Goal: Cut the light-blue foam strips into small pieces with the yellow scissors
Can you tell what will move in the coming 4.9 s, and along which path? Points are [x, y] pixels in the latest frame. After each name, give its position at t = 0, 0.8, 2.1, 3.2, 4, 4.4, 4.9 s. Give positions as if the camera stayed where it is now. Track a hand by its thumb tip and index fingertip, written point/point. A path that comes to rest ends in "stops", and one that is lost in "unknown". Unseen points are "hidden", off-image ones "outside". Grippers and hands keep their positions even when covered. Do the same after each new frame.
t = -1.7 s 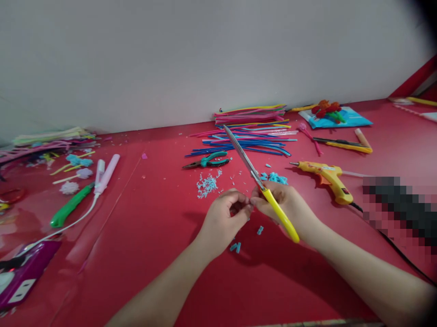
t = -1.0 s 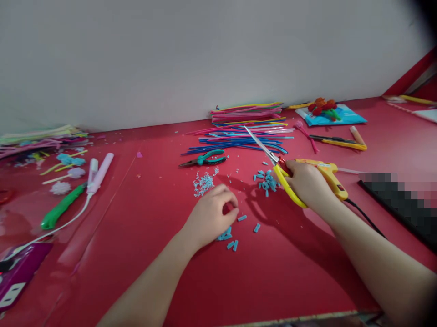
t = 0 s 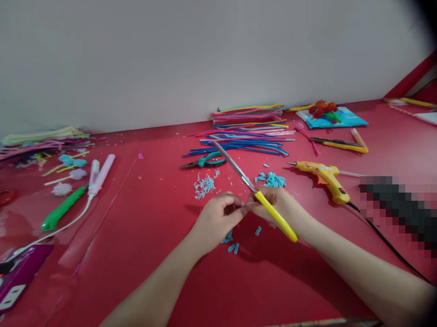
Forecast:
yellow-handled scissors: [253, 190] [256, 203] [255, 202] [254, 189] [250, 196] stops
small light-blue foam piece: [245, 206] [219, 183] [215, 184] [244, 205] [218, 179] [210, 175] [209, 176]
left hand: [223, 208]/[223, 212] [195, 187]/[195, 191] [192, 187]/[192, 192] [222, 204]/[223, 206] [196, 186]/[194, 183] [191, 184]/[190, 182] [190, 185]/[190, 182]
right hand: [227, 206]/[231, 209] [232, 221]/[249, 223] [230, 217]/[248, 219] [227, 204]/[231, 205] [228, 208]/[240, 202] stops

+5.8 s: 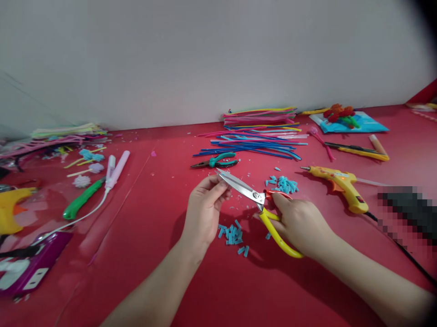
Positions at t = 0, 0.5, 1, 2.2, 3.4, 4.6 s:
yellow-handled scissors: [262, 203] [266, 201] [280, 185] [264, 203] [284, 183] [261, 204]
small light-blue foam piece: [223, 177] [229, 179] [266, 207] [227, 177] [266, 209] [223, 178]
left hand: [203, 184]/[202, 182] [206, 185]/[206, 182] [240, 206]/[242, 208] [205, 184]/[205, 182] [241, 209]/[244, 212] [203, 184]/[203, 185]
right hand: [240, 214]/[254, 210] [239, 209]/[253, 212] [243, 204]/[246, 205] [242, 215]/[253, 212] [244, 201]/[245, 204] [238, 214]/[252, 213]

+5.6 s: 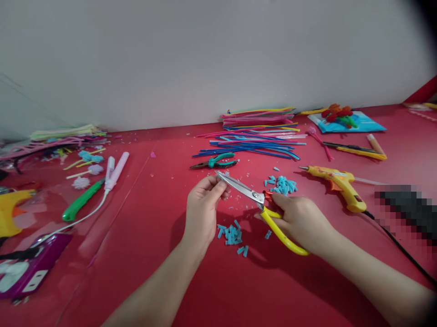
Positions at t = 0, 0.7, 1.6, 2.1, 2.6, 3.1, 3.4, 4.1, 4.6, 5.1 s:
yellow-handled scissors: [262, 203] [276, 183] [276, 187] [271, 191] [261, 194] [264, 200] [270, 200] [264, 204] stops
small light-blue foam piece: [222, 179] [264, 207] [253, 197] [262, 208] [247, 192] [242, 189] [239, 187] [225, 178] stops
left hand: [201, 184]/[203, 183] [236, 208]/[238, 213] [230, 201]/[229, 203] [238, 210]/[235, 209] [223, 197]/[222, 194] [240, 215]/[239, 213] [219, 192]/[216, 193] [204, 187]/[206, 187] stops
right hand: [240, 213]/[256, 213] [243, 195]/[252, 199] [244, 200]/[249, 201] [242, 206]/[247, 206] [241, 204]/[250, 204] [238, 209]/[251, 211] [242, 210]/[255, 206] [241, 214]/[254, 209] [241, 214]/[254, 211] [240, 215]/[255, 213]

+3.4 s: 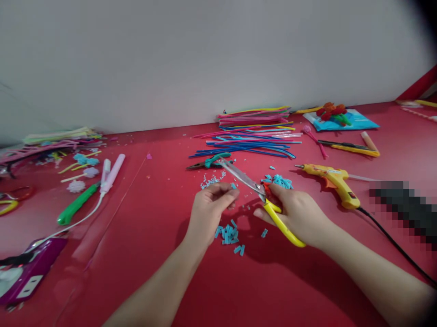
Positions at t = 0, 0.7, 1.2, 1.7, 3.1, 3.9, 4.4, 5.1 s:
yellow-handled scissors: [264, 198] [259, 203] [257, 202] [258, 203] [267, 190] [273, 186] [270, 188] [285, 173]
small light-blue foam piece: [234, 186] [219, 177] [219, 177] [218, 178] [254, 206] [256, 208] [253, 207] hidden
left hand: [213, 192]/[211, 193] [199, 187]/[200, 187] [199, 186]/[199, 188] [198, 185]/[199, 185] [227, 210]/[230, 210] [233, 208]/[233, 211] [230, 208]/[231, 213] [214, 199]/[216, 200]
right hand: [238, 209]/[250, 204] [236, 213]/[250, 208] [236, 213]/[250, 210] [236, 214]/[250, 212] [235, 205]/[238, 207] [236, 205]/[239, 208] [235, 205]/[236, 208] [265, 182]/[268, 186]

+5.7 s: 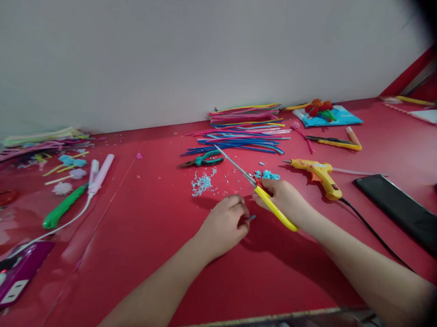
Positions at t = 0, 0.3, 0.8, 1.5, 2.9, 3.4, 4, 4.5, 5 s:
yellow-handled scissors: [255, 186] [252, 190] [250, 191] [251, 187] [243, 197] [243, 198] [243, 197] [244, 197] [255, 178]
small light-blue foam piece: [253, 217] [244, 206] [240, 205] [244, 197] [204, 172] [204, 172] [202, 171] [201, 172] [235, 192]
left hand: [220, 219]/[224, 220] [215, 209]/[218, 212] [217, 208]/[220, 204] [208, 197]/[210, 191] [182, 181]/[182, 182] [182, 182]/[182, 180] [180, 180]/[182, 179] [180, 180]/[182, 176] [213, 196]/[216, 200]
right hand: [234, 196]/[239, 198] [228, 204]/[228, 206] [225, 204]/[225, 206] [227, 196]/[233, 198] [223, 211]/[235, 205] [224, 212]/[235, 205] [224, 212]/[236, 205] [225, 209]/[238, 205] [221, 193]/[221, 193]

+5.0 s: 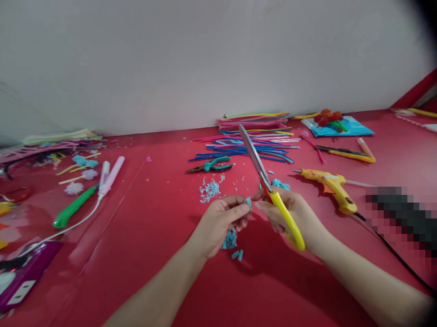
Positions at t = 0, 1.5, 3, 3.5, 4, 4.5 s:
yellow-handled scissors: [270, 189] [256, 207] [269, 192] [265, 196] [271, 194] [257, 205]
small light-blue foam piece: [249, 203] [217, 181] [250, 206] [255, 215] [251, 208] [218, 180]
left hand: [226, 206]/[228, 209] [196, 190]/[196, 187] [226, 208]/[228, 211] [230, 217]/[233, 218] [225, 211]/[226, 211] [195, 188]/[197, 185]
right hand: [234, 203]/[233, 202] [235, 219]/[245, 214] [231, 208]/[233, 208] [238, 214]/[243, 212] [239, 207]/[247, 209] [232, 219]/[243, 215]

